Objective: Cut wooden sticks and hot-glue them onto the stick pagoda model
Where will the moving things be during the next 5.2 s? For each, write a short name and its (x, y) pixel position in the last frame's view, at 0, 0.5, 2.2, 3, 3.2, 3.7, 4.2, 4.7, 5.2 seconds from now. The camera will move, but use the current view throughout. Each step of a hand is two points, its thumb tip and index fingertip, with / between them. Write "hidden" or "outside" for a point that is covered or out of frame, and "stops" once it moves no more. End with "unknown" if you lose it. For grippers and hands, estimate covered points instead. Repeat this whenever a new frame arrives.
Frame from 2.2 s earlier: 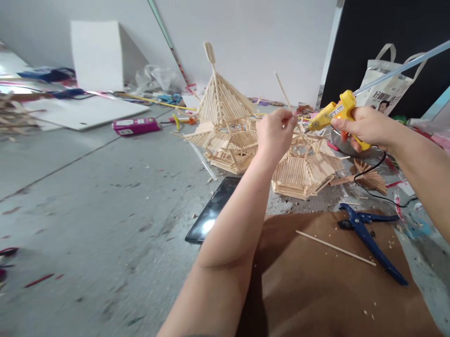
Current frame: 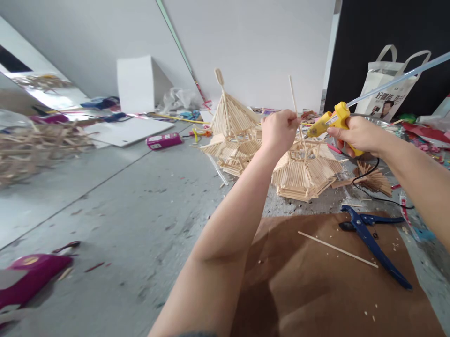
yellow hot glue gun: (339, 120) (339, 120) (380, 168) (371, 181) stops
right hand: (322, 134)/(334, 138) (323, 133)/(333, 136) (381, 164)/(373, 171) (375, 174)/(362, 182) stops

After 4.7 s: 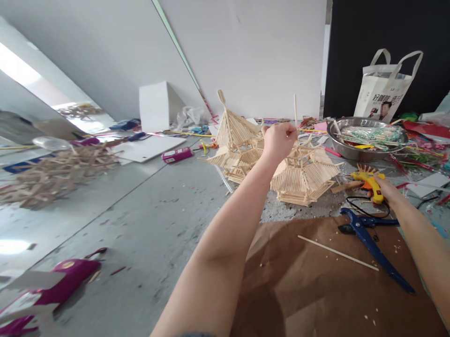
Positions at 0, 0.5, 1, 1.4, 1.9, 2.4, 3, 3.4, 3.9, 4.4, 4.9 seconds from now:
left hand: (296, 133)/(297, 137) (296, 133)/(297, 137) (296, 133)/(297, 137) (297, 132)/(298, 135) (296, 132)/(298, 133) (284, 131)/(289, 129) (286, 147)/(290, 143) (270, 140)/(282, 138) stops
right hand: (374, 175)/(363, 182) (373, 175)/(363, 182) (373, 175)/(363, 182) (374, 175)/(363, 183) (374, 175)/(364, 183) (378, 171)/(385, 182) (289, 135)/(293, 137) (295, 133)/(296, 139) stops

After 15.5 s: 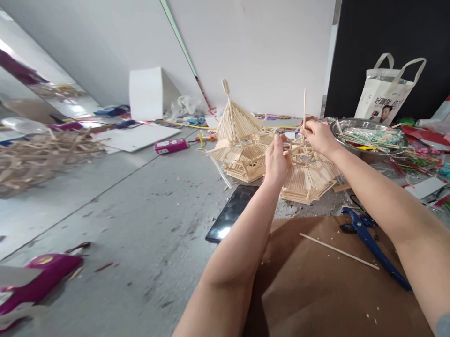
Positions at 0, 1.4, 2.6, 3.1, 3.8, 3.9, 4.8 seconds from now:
thin wooden stick: (339, 251) (339, 251) (345, 253) (343, 249) (344, 219) (346, 212) (345, 196)
left hand: (277, 133)/(289, 135) (276, 133)/(287, 133) (339, 246)/(332, 240) (334, 246)/(329, 243) (326, 221)/(319, 227) (326, 217)/(318, 226) (328, 215)/(329, 225)
right hand: (301, 131)/(301, 136) (303, 128)/(304, 130) (348, 256)/(352, 250) (352, 247)/(350, 250) (358, 214)/(358, 217) (366, 209)/(361, 205) (351, 202)/(349, 199)

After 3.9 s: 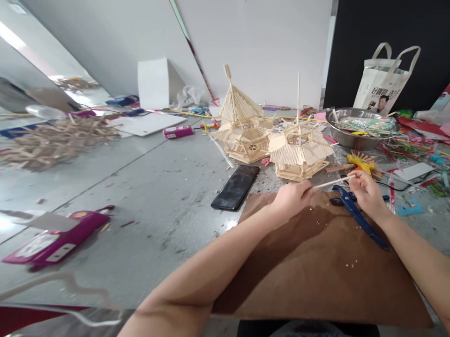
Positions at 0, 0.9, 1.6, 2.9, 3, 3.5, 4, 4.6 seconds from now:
thin wooden stick: (330, 183) (329, 168) hidden (314, 155) (315, 157) (321, 183) (319, 178) (318, 178)
blue cutting pliers: (353, 207) (353, 207) (352, 210) (395, 163) (406, 152) (413, 165) (409, 172) (402, 184)
left hand: (314, 190)/(307, 198) (315, 187)/(316, 196) unknown
right hand: (348, 180)/(346, 180) (336, 175)/(335, 175) (339, 191)/(342, 191) (391, 165)/(383, 165) (398, 156)/(403, 153) (402, 167)/(416, 170) unknown

